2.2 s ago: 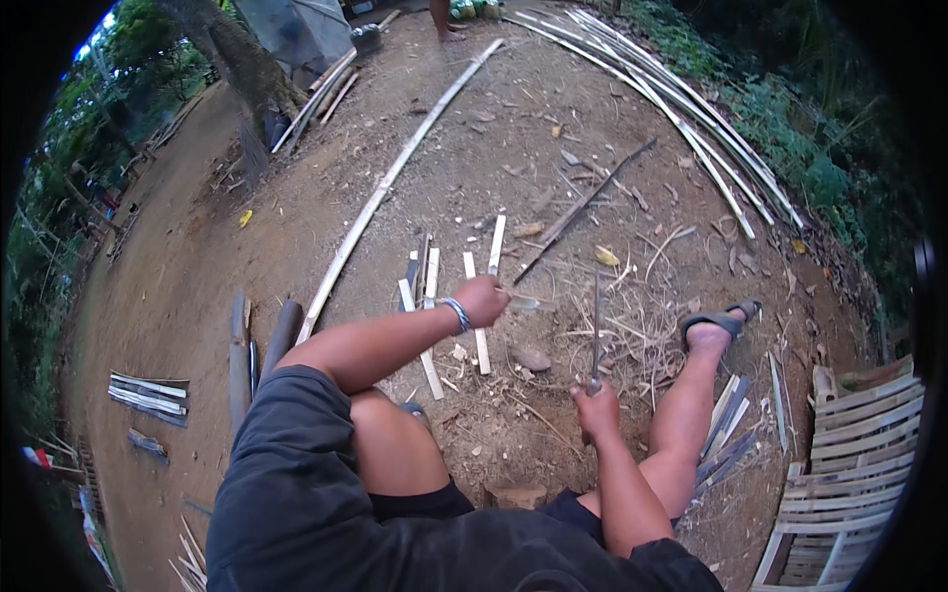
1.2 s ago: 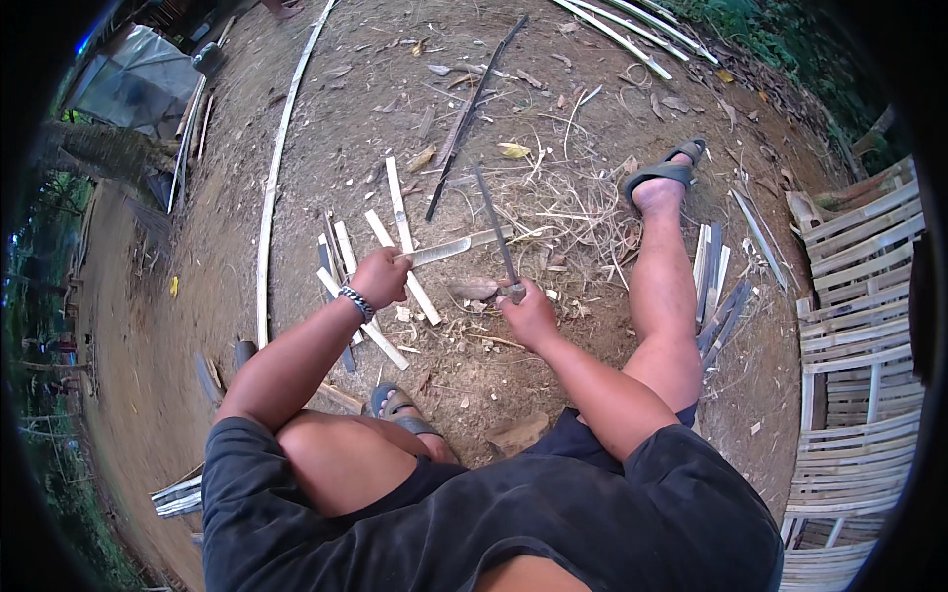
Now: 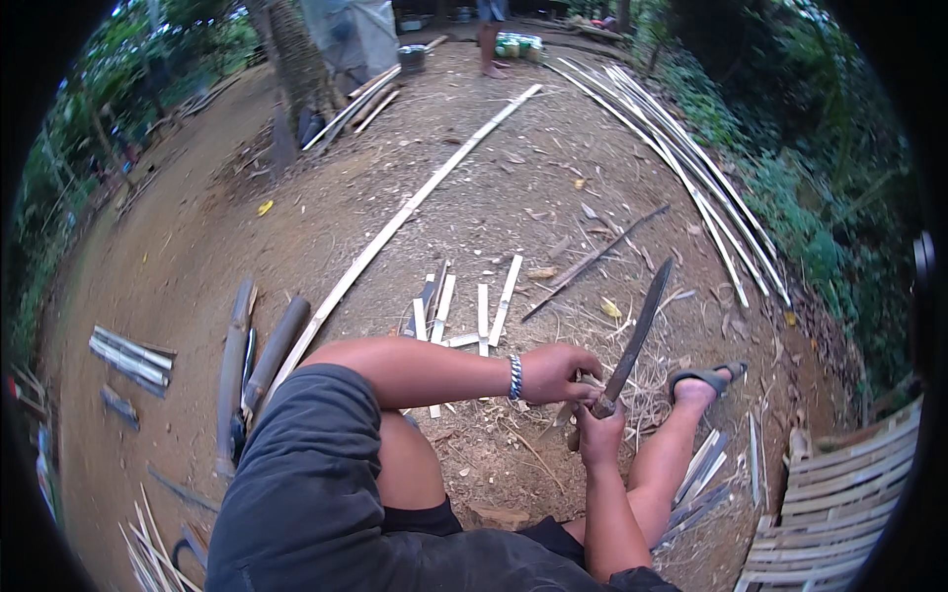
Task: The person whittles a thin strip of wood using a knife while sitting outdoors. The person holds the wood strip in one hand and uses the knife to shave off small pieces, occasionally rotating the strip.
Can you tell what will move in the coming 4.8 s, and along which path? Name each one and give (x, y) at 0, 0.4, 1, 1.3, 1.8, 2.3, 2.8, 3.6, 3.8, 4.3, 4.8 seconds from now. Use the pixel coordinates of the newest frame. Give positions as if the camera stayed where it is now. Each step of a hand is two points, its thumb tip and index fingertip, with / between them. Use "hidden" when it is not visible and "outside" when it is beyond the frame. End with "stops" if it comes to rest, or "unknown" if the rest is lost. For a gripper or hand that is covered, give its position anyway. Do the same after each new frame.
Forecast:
long knife with wooden handle: (633, 349) (627, 349) (600, 387) (574, 402) (536, 368) (537, 348) (544, 351) (528, 346) (543, 362) (568, 386) (568, 395)
short thin bamboo strip: (578, 397) (580, 403) (546, 347) (547, 360) (552, 361) (555, 364) (562, 362) (563, 361) (565, 357) (566, 361) (549, 348)
left hand: (593, 398)/(595, 377) (579, 397)/(580, 380) (525, 348)/(519, 345) (528, 354)/(506, 354) (531, 353)/(516, 358) (532, 358)/(517, 363) (538, 360)/(523, 364) (540, 355)/(525, 360) (541, 347)/(528, 351) (549, 354)/(534, 357) (516, 330)/(505, 342)
right hand: (574, 403)/(591, 390) (583, 407)/(596, 397) (565, 433)/(571, 427) (548, 434)/(559, 431) (524, 406)/(532, 400) (528, 408)/(534, 400) (538, 412)/(542, 400) (533, 415)/(535, 406) (535, 411)/(538, 400) (553, 427)/(555, 422) (547, 431)/(545, 435)

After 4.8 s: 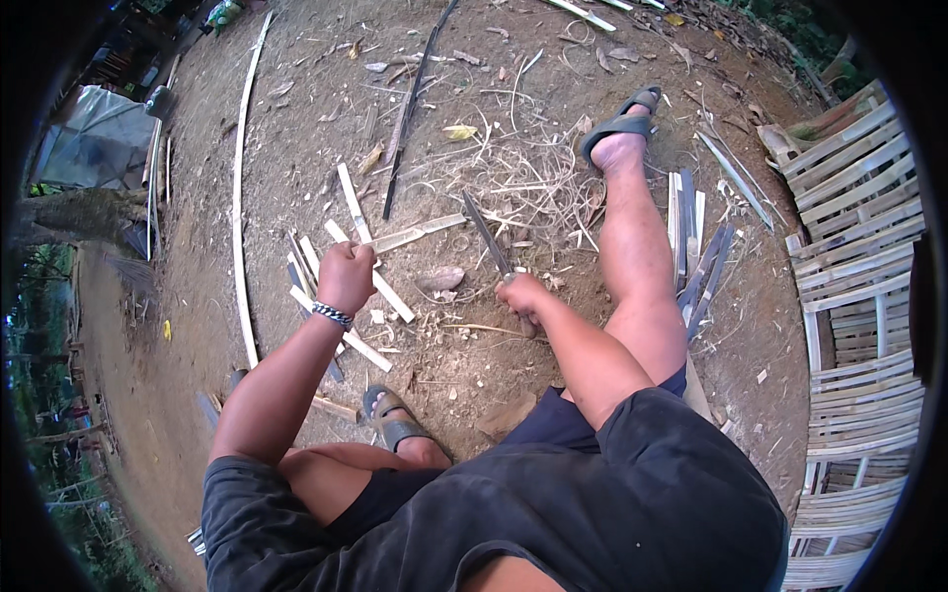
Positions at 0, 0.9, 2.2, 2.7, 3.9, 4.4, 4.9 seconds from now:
long knife with wooden handle: (490, 244) (405, 269) (481, 248) (479, 250) (472, 245) (471, 247) (408, 260)
short thin bamboo strip: (413, 234) (426, 249) (414, 247) (399, 261) (412, 268) (385, 259) (392, 271)
left hand: (365, 249)/(367, 267) (391, 275)/(389, 296) (369, 269)/(372, 292) (360, 283)/(353, 301) (384, 297)/(370, 310) (354, 281)/(341, 287) (368, 289)/(356, 296)
right hand: (499, 294)/(501, 297) (466, 309)/(460, 292) (502, 302)/(507, 299) (493, 306)/(499, 301) (495, 298)/(497, 288) (486, 302)/(494, 300) (436, 313)/(435, 303)

